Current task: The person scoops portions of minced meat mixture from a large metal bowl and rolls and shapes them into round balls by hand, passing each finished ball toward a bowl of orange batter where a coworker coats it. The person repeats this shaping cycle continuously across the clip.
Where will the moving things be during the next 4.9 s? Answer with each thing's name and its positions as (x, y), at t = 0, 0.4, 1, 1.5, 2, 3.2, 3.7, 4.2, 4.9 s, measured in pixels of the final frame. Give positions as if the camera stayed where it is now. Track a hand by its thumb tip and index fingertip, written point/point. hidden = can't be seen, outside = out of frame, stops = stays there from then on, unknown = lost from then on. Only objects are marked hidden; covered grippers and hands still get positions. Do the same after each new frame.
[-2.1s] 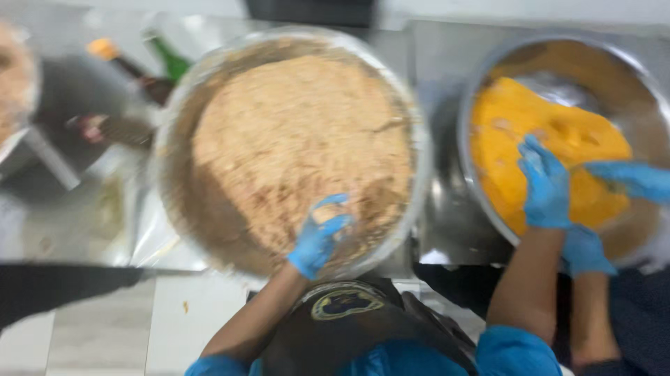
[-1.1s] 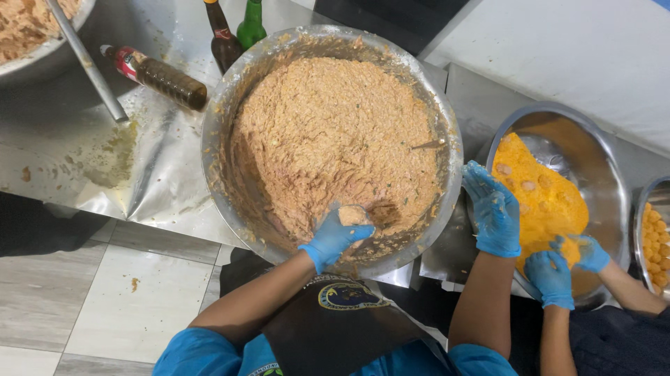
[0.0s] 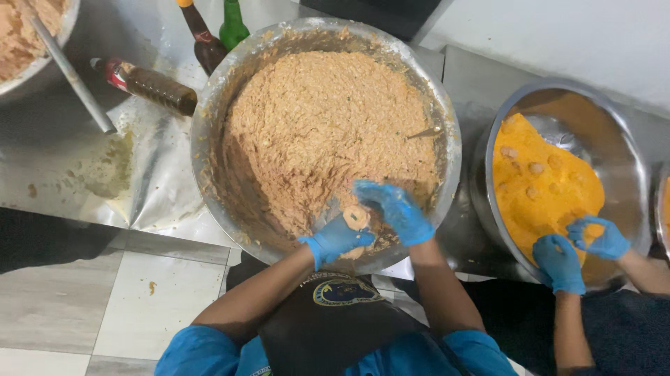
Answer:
minced meat ball: (356, 217) (369, 205) (535, 197) (518, 207) stops
minced meat ball: hidden hidden hidden hidden (368, 221) (385, 215) (539, 190) (534, 195) (534, 195)
left hand: (373, 239)/(372, 224) (383, 233)/(388, 226) (384, 201)/(395, 214) (389, 213)/(393, 203) (385, 236)/(382, 217) (406, 241)/(410, 240) (374, 212)/(376, 213) (347, 199)/(353, 203) (321, 209)/(310, 193)
right hand: (398, 192)/(365, 190) (381, 186)/(352, 197) (523, 192)/(520, 189) (530, 199)/(534, 191) (499, 200)/(498, 186) (395, 193)/(369, 202) (530, 185)/(529, 180) (562, 178)/(575, 172) (386, 195)/(380, 179)

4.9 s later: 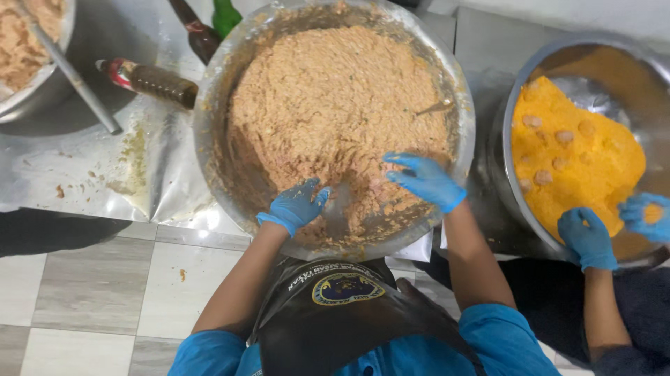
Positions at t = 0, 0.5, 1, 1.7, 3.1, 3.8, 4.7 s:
minced meat ball: hidden hidden hidden (286, 195) (351, 178) (328, 177) (357, 179)
left hand: (327, 194)/(316, 179) (288, 186)/(279, 176) (279, 188)/(274, 183) (296, 191)/(292, 183) (336, 162)/(355, 164) (312, 156)/(332, 152) (329, 157)/(350, 153)
right hand: (391, 177)/(385, 160) (304, 163)/(298, 143) (309, 191)/(299, 178) (329, 199)/(321, 186) (378, 161)/(357, 159) (380, 161)/(367, 152) (375, 164)/(348, 157)

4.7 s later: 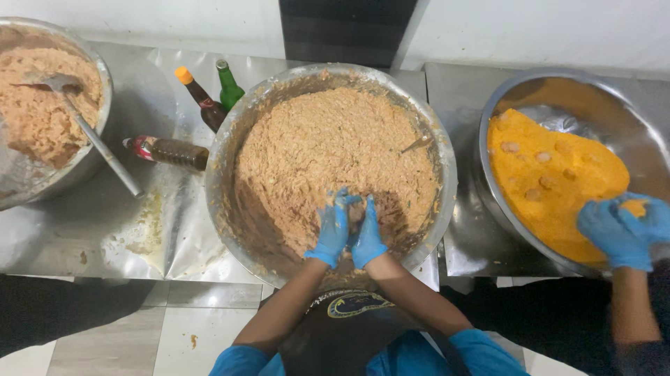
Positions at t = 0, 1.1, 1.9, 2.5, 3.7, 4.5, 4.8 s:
minced meat ball: (354, 212) (336, 214) (348, 214) (347, 210) (351, 223) (359, 225) (361, 223)
left hand: (325, 194)/(344, 190) (322, 192)/(339, 191) (333, 193)/(350, 193) (328, 191)/(351, 191) (361, 220)/(363, 213) (379, 241)/(382, 233) (383, 235)/(389, 232)
right hand: (369, 197)/(344, 195) (356, 204)/(352, 192) (358, 203)/(350, 193) (364, 196)/(351, 190) (400, 196)/(377, 187) (384, 193)/(347, 206) (376, 194)/(347, 215)

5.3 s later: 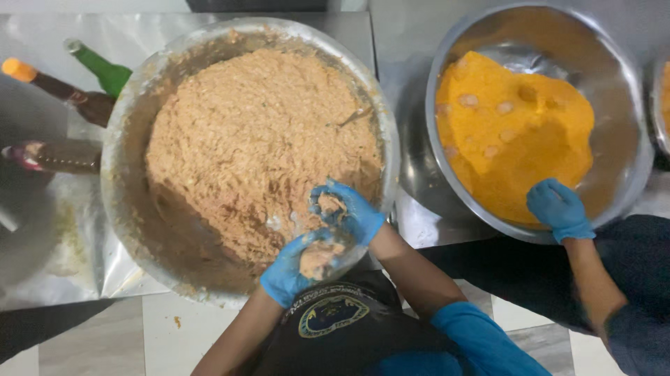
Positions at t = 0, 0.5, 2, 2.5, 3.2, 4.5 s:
minced meat ball: (330, 204) (498, 149) hidden (475, 178) stops
minced meat ball: (318, 259) (288, 224) (276, 228) (329, 207) hidden hidden
minced meat ball: hidden hidden hidden (307, 267) (311, 240) hidden
left hand: (309, 234)/(331, 232) (270, 199)/(287, 202) (299, 243)/(298, 233) (311, 245)/(323, 240) (311, 221)/(318, 222) (243, 232)/(246, 200)
right hand: (328, 181)/(313, 191) (474, 152)/(474, 152) (291, 200)/(269, 210) (331, 195)/(319, 194) (480, 156)/(483, 152) (283, 209)/(265, 220)

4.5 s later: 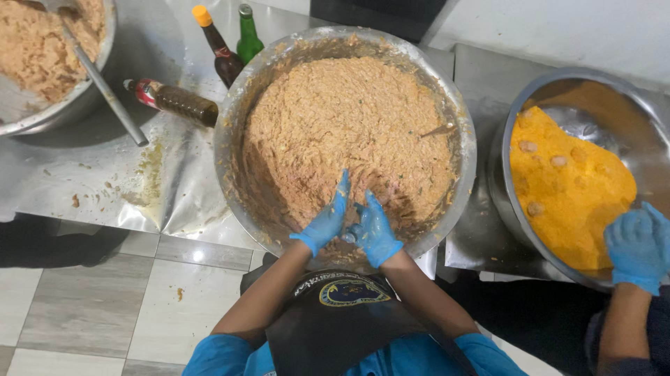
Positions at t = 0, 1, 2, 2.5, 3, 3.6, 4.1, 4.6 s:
minced meat ball: hidden hidden (337, 205) (337, 207) (366, 198) (361, 212) (355, 211) (349, 210)
left hand: (345, 194)/(343, 171) (287, 181)/(305, 172) (324, 179)/(342, 186) (324, 181)/(347, 185) (342, 185)/(360, 173) (305, 175)/(320, 155) (297, 179)/(319, 166) (325, 182)/(349, 186)
right hand: (369, 189)/(344, 197) (342, 231)/(341, 219) (356, 193)/(347, 189) (341, 223)/(331, 196) (372, 175)/(361, 172) (357, 196)/(347, 199) (356, 257)/(347, 252) (355, 203)/(342, 197)

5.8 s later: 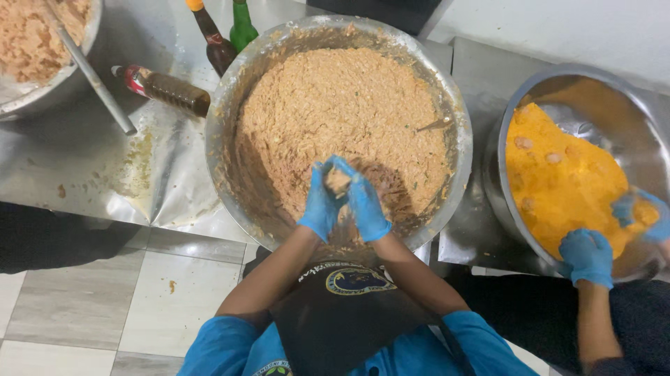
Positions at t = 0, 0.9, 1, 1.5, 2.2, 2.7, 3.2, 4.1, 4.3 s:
minced meat ball: (337, 182) (333, 182) (326, 183) (341, 182) (353, 182) (355, 180) (346, 178) (329, 184) (332, 187)
left hand: (315, 166)/(337, 161) (305, 162)/(325, 152) (304, 163)/(327, 158) (302, 169)/(322, 151) (328, 174)/(334, 152) (348, 190)/(348, 158) (329, 173)/(343, 155) (352, 189)/(340, 170) (353, 190)/(343, 173)
right hand: (359, 176)/(342, 165) (372, 164)/(348, 153) (372, 167)/(355, 153) (362, 160)/(333, 161) (373, 166)/(346, 153) (372, 166)/(346, 153) (375, 167)/(348, 157) (388, 167)/(365, 157) (388, 167)/(364, 157)

